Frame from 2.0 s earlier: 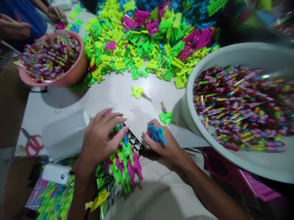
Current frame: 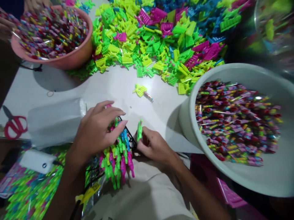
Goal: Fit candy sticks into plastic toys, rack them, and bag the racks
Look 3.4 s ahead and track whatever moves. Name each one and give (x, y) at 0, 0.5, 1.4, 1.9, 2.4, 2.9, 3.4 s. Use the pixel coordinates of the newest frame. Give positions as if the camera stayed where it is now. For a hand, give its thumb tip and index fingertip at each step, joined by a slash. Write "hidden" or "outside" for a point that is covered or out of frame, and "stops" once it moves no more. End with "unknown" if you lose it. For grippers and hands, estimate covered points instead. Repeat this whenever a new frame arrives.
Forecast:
green toy with candy stick: (140, 131) (143, 141) hidden hidden hidden hidden hidden
yellow toy with candy stick: (142, 91) (142, 91) (141, 91) (152, 120) (150, 116) (149, 115) (141, 115)
black rack of colorful toys: (117, 150) (116, 149) (116, 152) (124, 121) (125, 118) stops
left hand: (124, 121)/(125, 115) (123, 120)/(124, 115) (123, 117)/(124, 112) (129, 90)/(129, 88) (131, 88)/(129, 89) stops
right hand: (139, 142)/(139, 142) (135, 145)/(135, 145) (147, 96)/(148, 96) (143, 124)/(141, 125) (144, 121)/(142, 120) (143, 121)/(142, 122) (146, 120)/(142, 116)

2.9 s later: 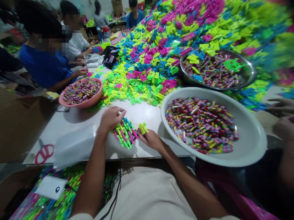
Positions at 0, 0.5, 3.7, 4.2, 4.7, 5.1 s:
yellow toy with candy stick: (143, 129) (137, 131) (149, 145) (154, 158) (156, 159) (157, 157)
black rack of colorful toys: (124, 131) (124, 132) (128, 142) (133, 149) (135, 148) (136, 149)
clear plastic bag: hidden hidden (80, 145) (78, 145) (73, 144) (30, 112)
left hand: (125, 112)/(125, 112) (125, 112)/(125, 113) (75, 166)/(82, 159) (76, 158)/(81, 152) (69, 143)/(62, 147) (37, 94)/(31, 96)
right hand: (139, 133)/(138, 135) (141, 133)/(137, 130) (121, 120)/(125, 127) (128, 124)/(134, 132) (135, 114)/(131, 123) (134, 114)/(131, 122)

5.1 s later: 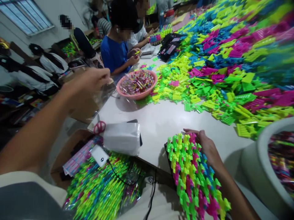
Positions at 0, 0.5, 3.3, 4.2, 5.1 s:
clear plastic bag: (102, 95) hidden (193, 150) (178, 135) (174, 134)
right hand: (199, 128)/(185, 133) (207, 136)/(217, 123) (248, 155)/(245, 145) (205, 139)/(203, 131) (196, 148)/(192, 144)

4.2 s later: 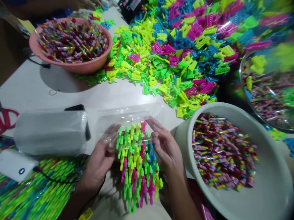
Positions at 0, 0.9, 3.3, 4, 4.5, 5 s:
black rack of colorful toys: (138, 164) (138, 164) (140, 180) (144, 178) (140, 172) (140, 172)
clear plastic bag: (131, 123) (128, 122) (134, 126) (141, 130) (139, 129) (141, 133)
left hand: (115, 135)/(114, 125) (114, 139)/(119, 134) (124, 151)/(118, 153) (123, 152)/(119, 158) (120, 152)/(119, 154) (117, 157)/(122, 156)
right hand: (154, 127)/(154, 118) (146, 134)/(144, 130) (145, 143)/(145, 150) (149, 149)/(150, 155) (155, 149)/(155, 154) (161, 155)/(156, 154)

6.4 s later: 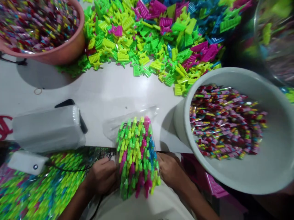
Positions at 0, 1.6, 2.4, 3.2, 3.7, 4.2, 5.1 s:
black rack of colorful toys: (137, 156) (137, 124) (135, 122) (135, 122) (135, 123) (137, 124) (138, 126)
clear plastic bag: (134, 141) (137, 130) (135, 128) (135, 128) (134, 128) (137, 128) (137, 130)
right hand: (153, 161)/(152, 165) (141, 160)/(142, 158) (149, 147)/(149, 140) (148, 145)/(147, 139) (149, 147)/(152, 142) (146, 155)/(146, 163) (144, 166)/(147, 167)

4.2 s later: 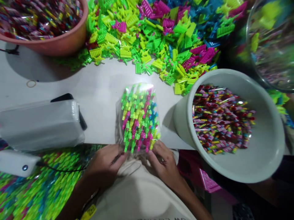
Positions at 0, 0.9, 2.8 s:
black rack of colorful toys: (139, 120) (139, 123) (122, 138)
clear plastic bag: (139, 124) (139, 126) (122, 138)
left hand: (123, 152)/(122, 158) (130, 163)/(128, 169) (81, 164)/(98, 156)
right hand: (149, 151)/(149, 159) (148, 162)/(149, 163) (150, 112)/(138, 113)

